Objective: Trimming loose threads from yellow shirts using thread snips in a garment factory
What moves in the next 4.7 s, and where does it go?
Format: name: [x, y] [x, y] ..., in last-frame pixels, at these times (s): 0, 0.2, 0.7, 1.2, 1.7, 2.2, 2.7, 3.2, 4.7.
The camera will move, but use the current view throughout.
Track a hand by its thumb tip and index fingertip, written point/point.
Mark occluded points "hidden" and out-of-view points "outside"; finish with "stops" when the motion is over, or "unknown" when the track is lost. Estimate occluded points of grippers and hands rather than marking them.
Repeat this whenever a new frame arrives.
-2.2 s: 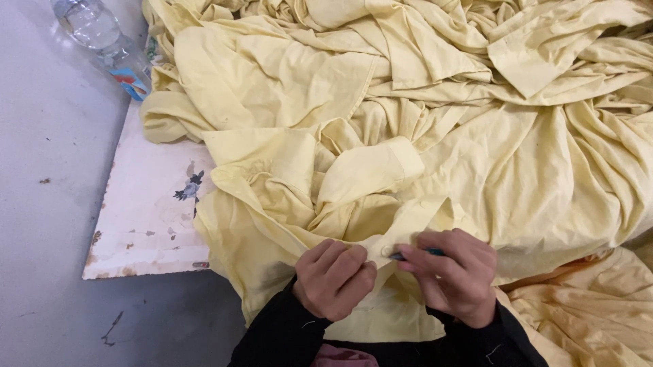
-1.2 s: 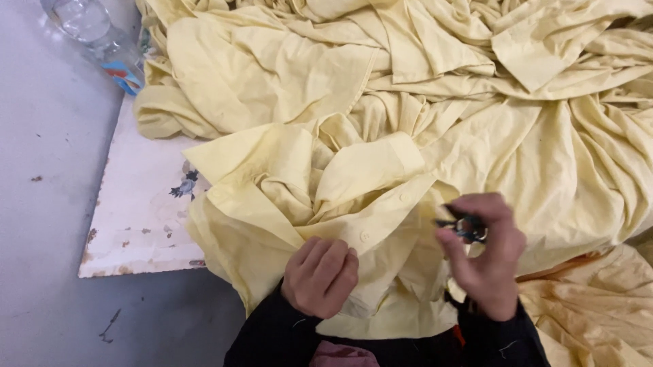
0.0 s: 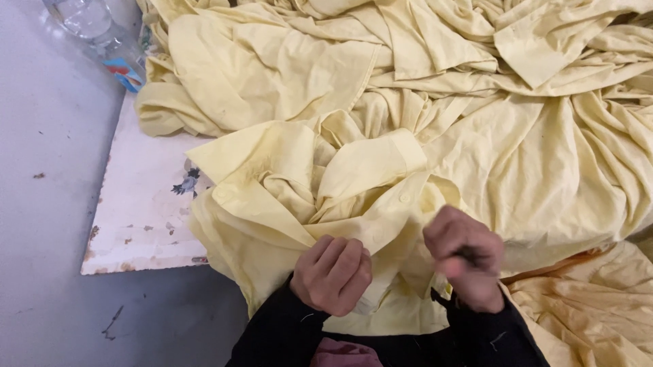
black thread snips: [466, 256] [428, 241] [493, 207] [437, 246] [450, 264] [457, 258] [413, 243] [406, 243] [443, 259]
pale yellow button-up shirt: [329, 224] [331, 224] [348, 233] [355, 226] [348, 229] [344, 230] [345, 227] [342, 226] [372, 242]
left hand: [365, 248]/[359, 263] [368, 243]/[367, 235] [356, 231]/[348, 248] [387, 243]/[381, 239] [377, 241]/[363, 268] [378, 242]/[367, 270] [374, 246]/[366, 276] [374, 244]/[364, 276] [377, 227]/[386, 225]
right hand: [433, 264]/[439, 257] [405, 230]/[396, 227] [459, 190]/[456, 201] [396, 237]/[400, 207] [407, 244]/[412, 236] [417, 248]/[420, 245] [408, 248]/[410, 234] [405, 248]/[404, 237] [400, 242]/[405, 221]

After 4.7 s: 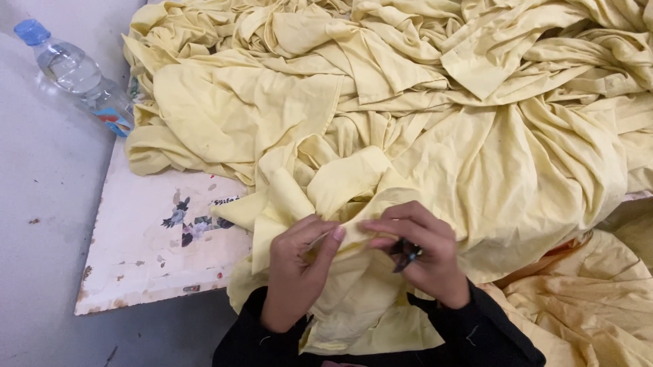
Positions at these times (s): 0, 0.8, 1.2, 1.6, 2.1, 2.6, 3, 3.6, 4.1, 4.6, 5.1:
black thread snips: [406, 253] [405, 253] [444, 225] [450, 229] [401, 240] [422, 226] [415, 238] [402, 247] [416, 253] [450, 174] [424, 208]
left hand: [343, 230]/[353, 228] [348, 228]/[342, 255] [338, 225]/[334, 252] [332, 225]/[328, 249] [338, 228]/[329, 241] [333, 224]/[312, 248] [336, 225]/[309, 248] [347, 235]/[311, 252] [348, 233]/[312, 253] [337, 241]/[290, 259] [334, 243]/[292, 261]
right hand: [368, 243]/[369, 223] [376, 232]/[374, 233] [408, 209]/[430, 181] [414, 214]/[411, 210] [363, 232]/[363, 216] [389, 223]/[391, 202] [374, 240]/[375, 213] [369, 235]/[375, 231] [394, 243]/[394, 252] [445, 166]/[444, 162] [400, 216]/[381, 176]

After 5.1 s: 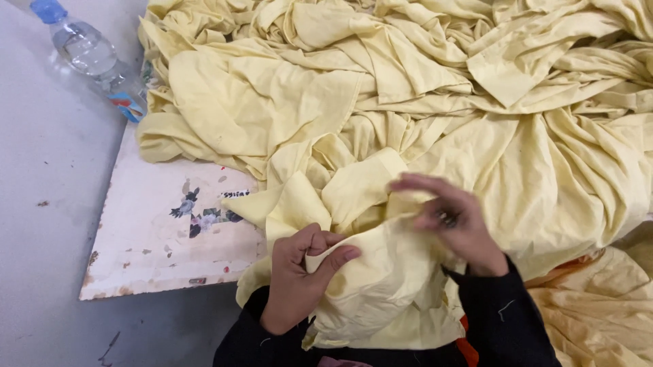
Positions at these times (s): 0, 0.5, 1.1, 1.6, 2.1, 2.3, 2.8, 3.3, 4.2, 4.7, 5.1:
black thread snips: [446, 218] [471, 245] [453, 219] [550, 246] [528, 198] [521, 184] [373, 275] [414, 333] [392, 288] [385, 267] [452, 240]
pale yellow button-up shirt: [357, 243] [356, 246] [350, 257] [363, 257] [390, 133] [382, 176] [358, 174] [356, 175] [356, 179] [356, 186] [351, 207]
left hand: [353, 250]/[309, 266] [304, 257]/[318, 265] [293, 269]/[295, 287] [254, 200]/[221, 167] outside [279, 209]/[275, 199] [325, 251]/[317, 268] [316, 259]/[318, 262] [301, 272]/[305, 272] [299, 296]/[295, 254] [141, 279]/[148, 277]
right hand: [419, 225]/[403, 182] [453, 212]/[450, 221] [447, 209]/[444, 201] [502, 257]/[491, 243] unknown

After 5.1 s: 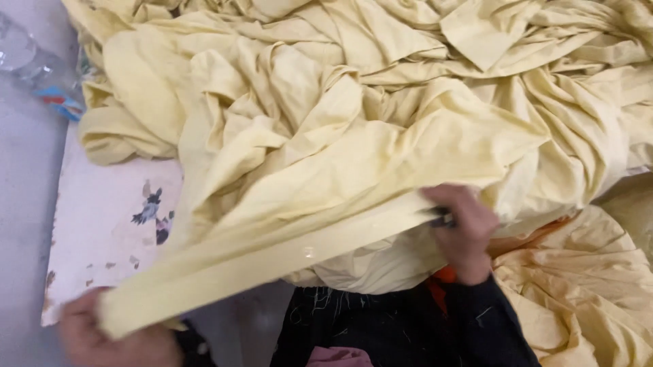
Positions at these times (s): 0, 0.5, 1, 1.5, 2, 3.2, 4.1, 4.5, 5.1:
black thread snips: [441, 217] [518, 204] [518, 160] [489, 159] [459, 207] [382, 244] [412, 222] [470, 183] [449, 224]
pale yellow button-up shirt: [332, 194] [328, 201] [331, 192] [323, 193] [304, 186] [296, 216] [280, 222] [290, 226] [281, 222]
left hand: [104, 299]/[113, 296] [341, 219]/[320, 194] [388, 197]/[379, 168] [320, 230]/[322, 207] [380, 267]/[376, 226] [325, 263]/[332, 254] [179, 296]/[204, 264] [296, 341]/[264, 341] [340, 247]/[317, 196]
right hand: [424, 198]/[424, 191] [495, 204]/[483, 173] [479, 151]/[487, 146] [466, 149]/[474, 149] [438, 200]/[428, 196] [347, 252]/[336, 214] [389, 213]/[380, 204] [457, 156]/[454, 154] [413, 240]/[414, 231]

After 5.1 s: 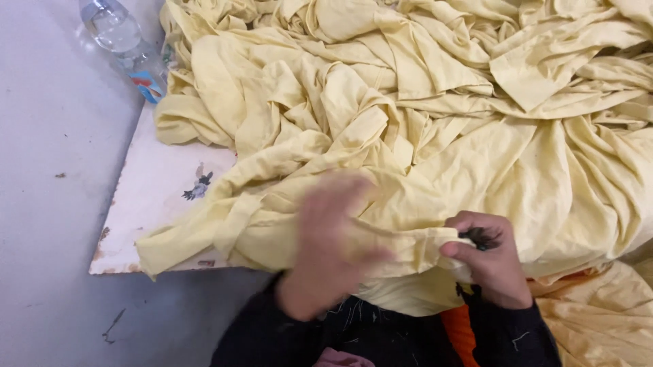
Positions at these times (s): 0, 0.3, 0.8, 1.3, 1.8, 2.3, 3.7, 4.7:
black thread snips: [477, 239] [480, 252] [488, 267] [507, 229] [458, 255] [490, 257] [468, 257] [428, 253]
pale yellow button-up shirt: [321, 214] [343, 221] [336, 232] [343, 222] [335, 225] [330, 226] [319, 216] [325, 211]
left hand: [379, 236]/[364, 190] [361, 206]/[363, 209] [281, 171]/[273, 188] [307, 252]/[312, 245] [338, 195]/[330, 236] [209, 145]/[232, 155] [384, 252]/[386, 251] [361, 247]/[347, 245]
right hand: [441, 249]/[443, 241] [440, 265]/[442, 250] [452, 283]/[457, 282] [500, 200]/[493, 196] [427, 265]/[422, 262] [460, 268]/[455, 248] [427, 248]/[419, 260] [394, 268]/[389, 264]

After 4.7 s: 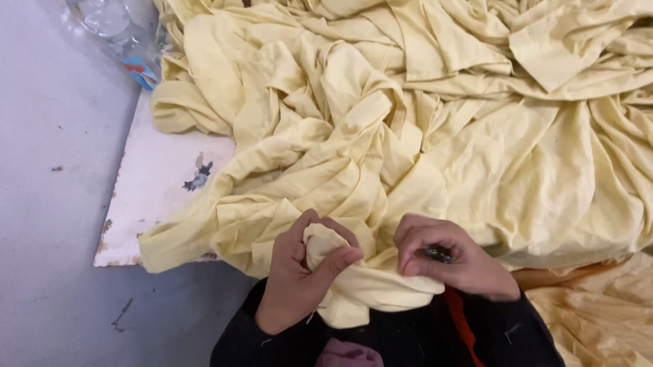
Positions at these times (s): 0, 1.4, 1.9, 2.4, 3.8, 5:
black thread snips: [438, 254] [437, 253] [496, 235] [583, 223] [541, 210] [471, 245]
pale yellow button-up shirt: [326, 209] [327, 217] [322, 220] [343, 216] [353, 212] [320, 212]
left hand: [365, 250]/[349, 248] [336, 239]/[334, 258] [293, 254]/[267, 276] [339, 303]/[295, 317] [333, 285]/[324, 299] [431, 269]/[423, 222]
right hand: [400, 269]/[395, 265] [393, 277]/[391, 270] [464, 226]/[458, 220] [559, 177]/[570, 180] [526, 170]/[531, 171] [427, 256]/[434, 251]

